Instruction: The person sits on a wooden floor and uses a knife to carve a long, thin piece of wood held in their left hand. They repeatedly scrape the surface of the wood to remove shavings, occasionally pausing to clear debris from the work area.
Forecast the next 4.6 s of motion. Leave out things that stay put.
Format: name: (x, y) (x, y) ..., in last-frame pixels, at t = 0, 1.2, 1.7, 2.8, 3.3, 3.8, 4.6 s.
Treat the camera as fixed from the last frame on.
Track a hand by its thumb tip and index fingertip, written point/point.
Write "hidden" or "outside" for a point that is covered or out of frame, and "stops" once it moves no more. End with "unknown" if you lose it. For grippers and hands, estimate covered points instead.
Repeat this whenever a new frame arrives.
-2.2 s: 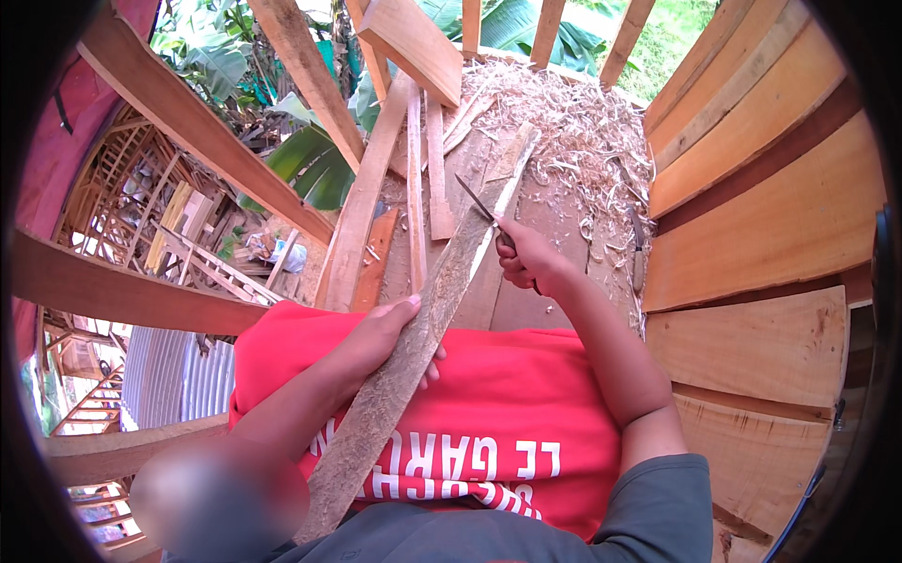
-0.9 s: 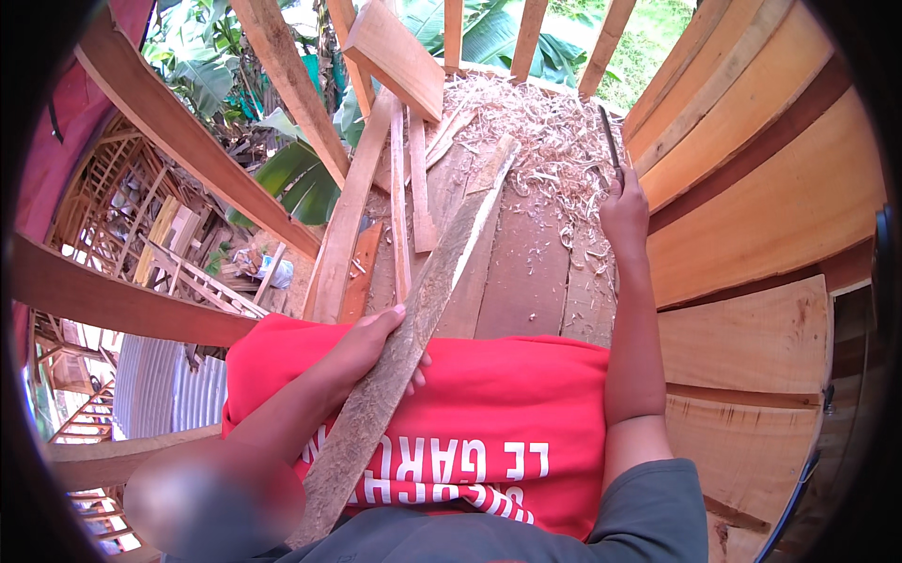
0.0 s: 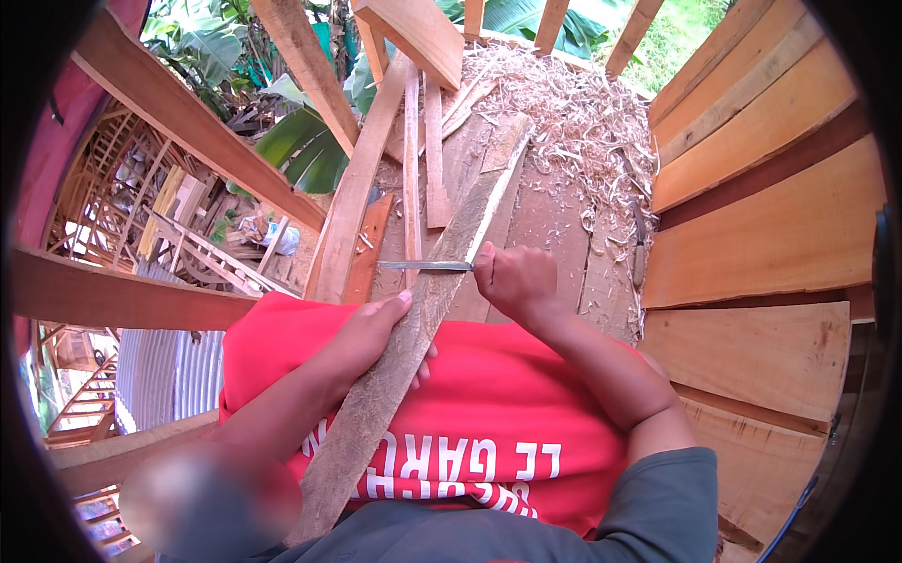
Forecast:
straight knife with dark handle: (462, 266) (457, 255) (490, 224) (499, 210) (489, 223) (488, 213) (490, 223)
right hand: (492, 239)/(506, 266) (491, 224)/(505, 255) (524, 212)/(532, 242) (522, 208)/(529, 239) (508, 211)/(517, 239) (500, 216)/(504, 219) (493, 214)/(521, 251)

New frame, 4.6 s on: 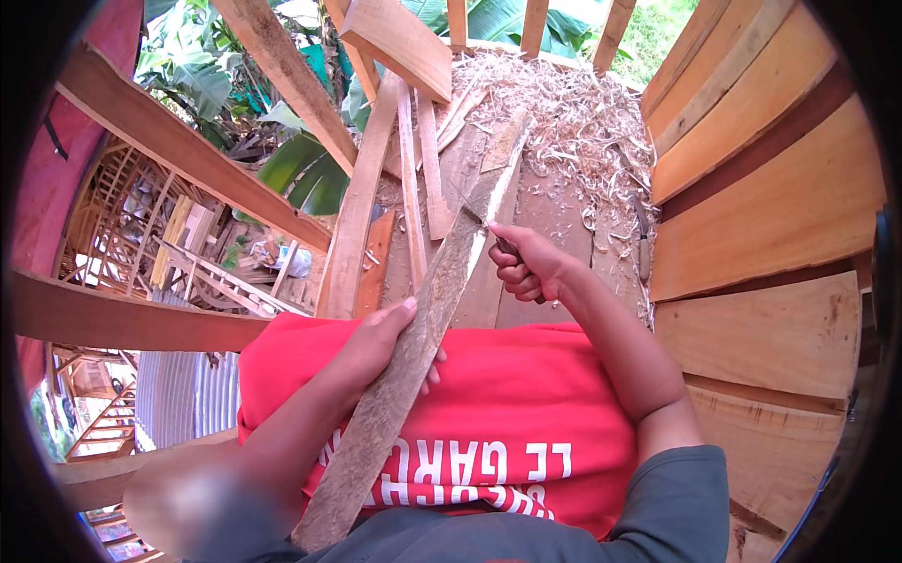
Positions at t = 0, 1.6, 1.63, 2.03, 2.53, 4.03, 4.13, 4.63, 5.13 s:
straight knife with dark handle: (489, 231) (504, 199) (504, 203) (500, 220) (515, 204) (576, 167) (571, 186) (557, 244) (557, 244)
right hand: (492, 222)/(521, 256) (506, 207)/(540, 247) (500, 213)/(539, 251) (504, 214)/(534, 252) (505, 218)/(544, 250) (585, 166)/(581, 206) (576, 189)/(583, 208) (694, 98)/(666, 87) (631, 363)/(591, 312)

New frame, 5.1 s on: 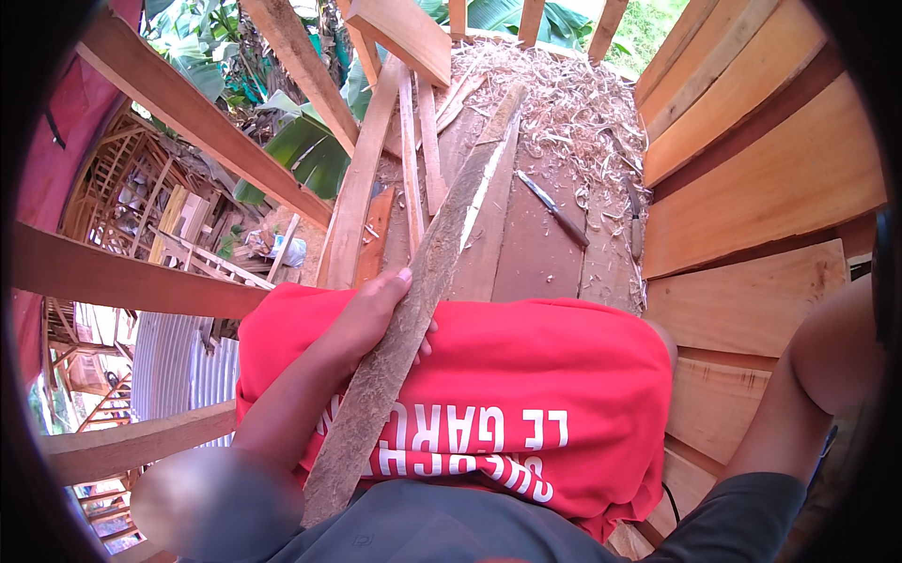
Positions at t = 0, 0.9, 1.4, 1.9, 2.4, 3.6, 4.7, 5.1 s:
straight knife with dark handle: (552, 208) (552, 208) (552, 208) (573, 196) (459, 244) (466, 221) (494, 175) (480, 200)
right hand: (623, 297)/(583, 256) (610, 337)/(570, 304) (595, 127)/(591, 128) (570, 200)/(573, 189) (477, 232)/(498, 257) (486, 206)/(501, 237) (501, 184)/(497, 187) (488, 199)/(497, 222)

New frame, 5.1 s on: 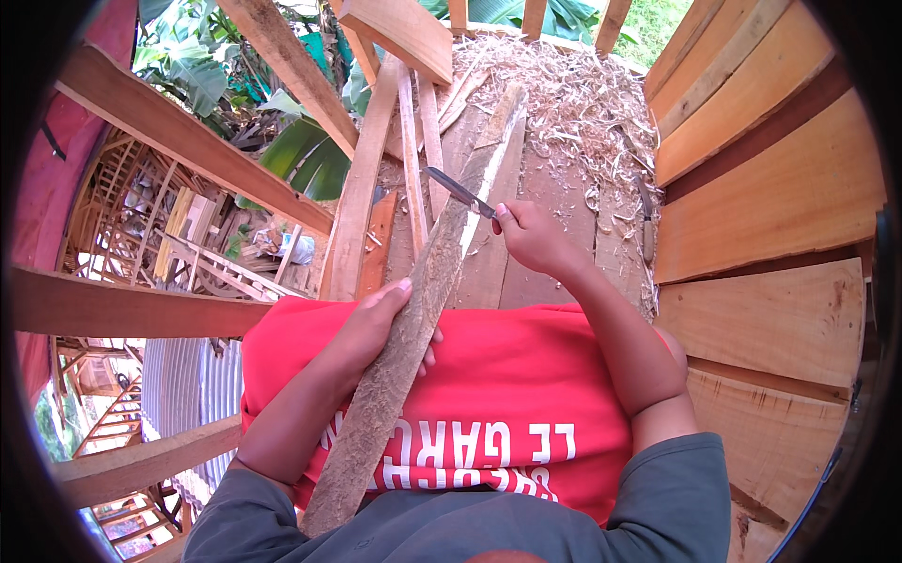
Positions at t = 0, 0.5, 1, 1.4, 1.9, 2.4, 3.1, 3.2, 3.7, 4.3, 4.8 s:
straight knife with dark handle: (482, 208) (474, 209) (478, 205) (601, 141) (603, 168) (549, 212) (519, 267) (507, 273) (509, 241) (568, 199) (609, 226)
right hand: (491, 206)/(501, 230) (478, 212)/(504, 251) (480, 212)/(507, 247) (593, 147)/(605, 175) (593, 165)/(600, 167) (553, 219)/(560, 218) (538, 259)/(530, 249) (523, 262)/(518, 253) (530, 241)/(529, 231) (580, 218)/(581, 205) (617, 229)/(613, 215)

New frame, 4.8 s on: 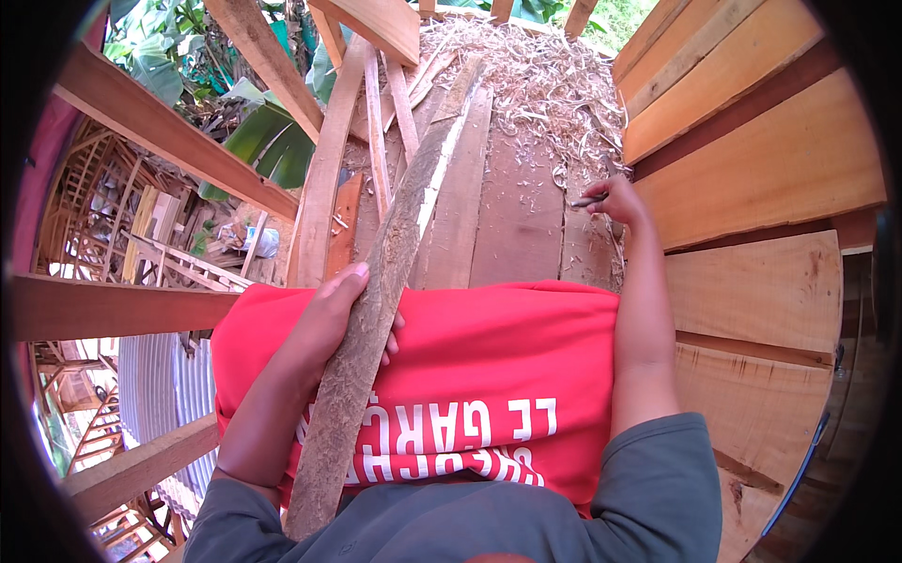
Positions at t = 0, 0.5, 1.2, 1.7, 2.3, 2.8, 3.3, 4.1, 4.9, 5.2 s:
straight knife with dark handle: (581, 204) (546, 234) (576, 209) (620, 156) (623, 189) (614, 177) (611, 167) (582, 142) (562, 171) (603, 161)
curved-blade knife: (619, 200) (619, 200) (619, 200) (619, 200) (619, 200) hidden hidden hidden hidden (572, 171)
right hand: (588, 208)/(584, 194) (566, 232)/(553, 221) (601, 207)/(591, 194) (640, 176)/(642, 172) (629, 219)/(628, 222) (614, 197)/(619, 198) (609, 197)/(609, 197) (595, 153)/(599, 155) (568, 189)/(570, 185) (585, 182)/(598, 182)

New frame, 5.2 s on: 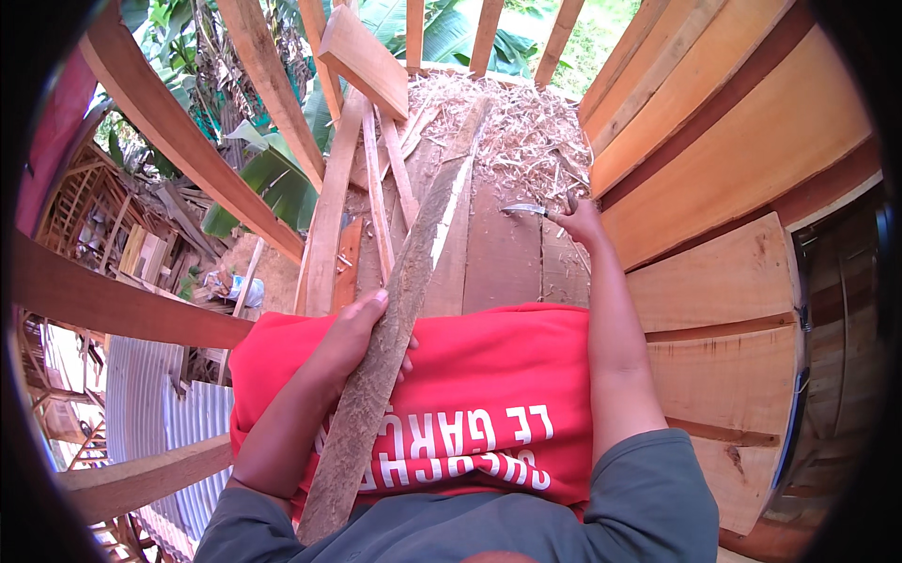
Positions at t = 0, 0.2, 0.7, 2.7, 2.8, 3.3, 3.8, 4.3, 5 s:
long rough wooden plank: (393, 327) (391, 325) (390, 319) (363, 290) (364, 291) (364, 292) stops
straight knife with dark handle: (569, 200) (563, 206) (559, 191) (498, 157) (521, 132) (498, 121) (497, 163) (531, 156) (481, 154)
curved-blade knife: (543, 211) (535, 234) (533, 209) (472, 180) (504, 146) (485, 138) (482, 170) (495, 171) (452, 169)
left hand: (381, 293)/(402, 315) (378, 293)/(400, 313) (375, 292)/(397, 307) (343, 275)/(367, 291) stops
right hand: (555, 221)/(566, 219) (553, 241)/(567, 225) (549, 207)/(563, 206) (489, 177)/(503, 177) (506, 150)/(519, 156) (494, 137)/(502, 138) (502, 174)/(511, 177) (517, 175)/(518, 180) (463, 168)/(477, 171)

